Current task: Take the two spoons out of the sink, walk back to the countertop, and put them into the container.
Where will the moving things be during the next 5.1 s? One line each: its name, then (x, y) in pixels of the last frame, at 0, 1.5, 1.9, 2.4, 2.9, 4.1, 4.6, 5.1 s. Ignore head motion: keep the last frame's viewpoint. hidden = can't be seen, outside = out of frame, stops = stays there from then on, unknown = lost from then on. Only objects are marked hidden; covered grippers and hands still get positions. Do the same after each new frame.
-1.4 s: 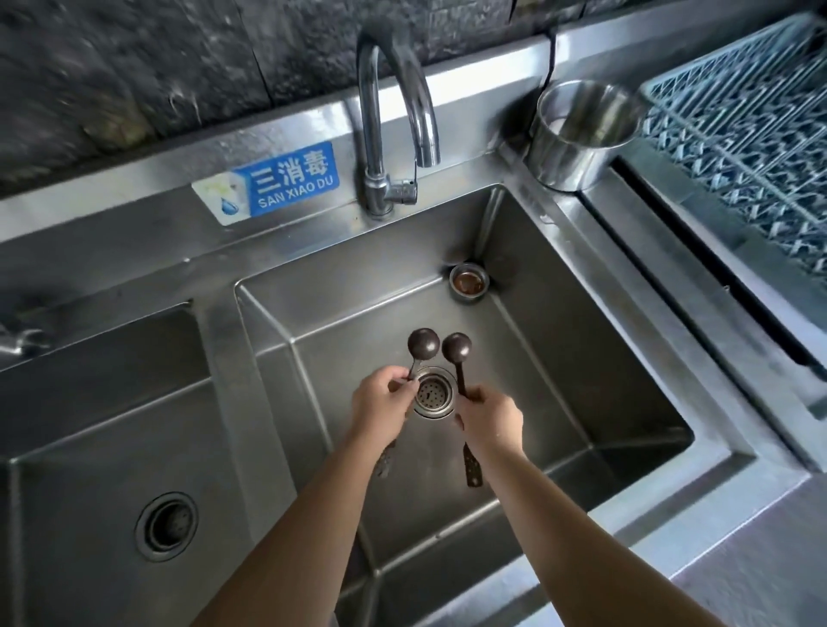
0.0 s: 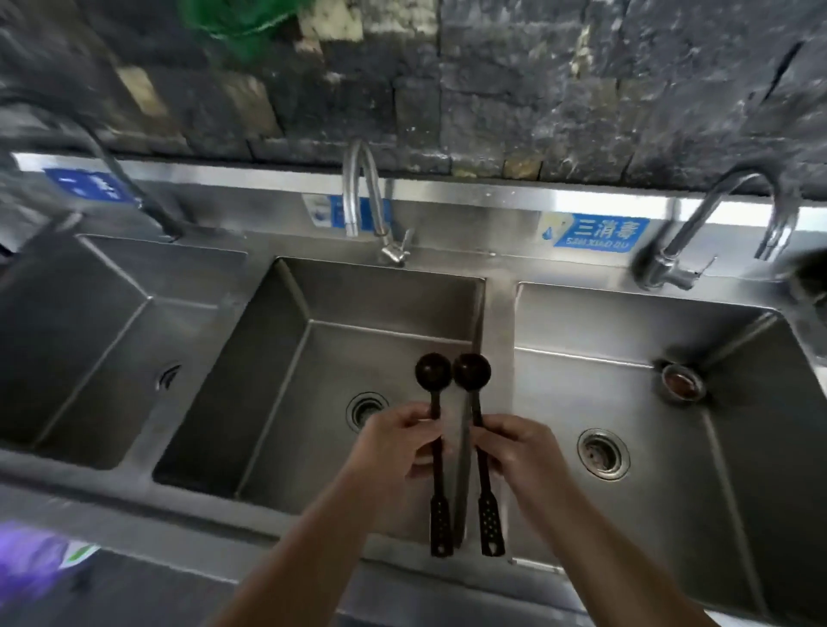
dark brown long-handled spoon: (437, 452) outside hidden hidden hidden hidden hidden hidden
dark brown long-handled spoon: (481, 452) outside hidden hidden hidden hidden hidden hidden

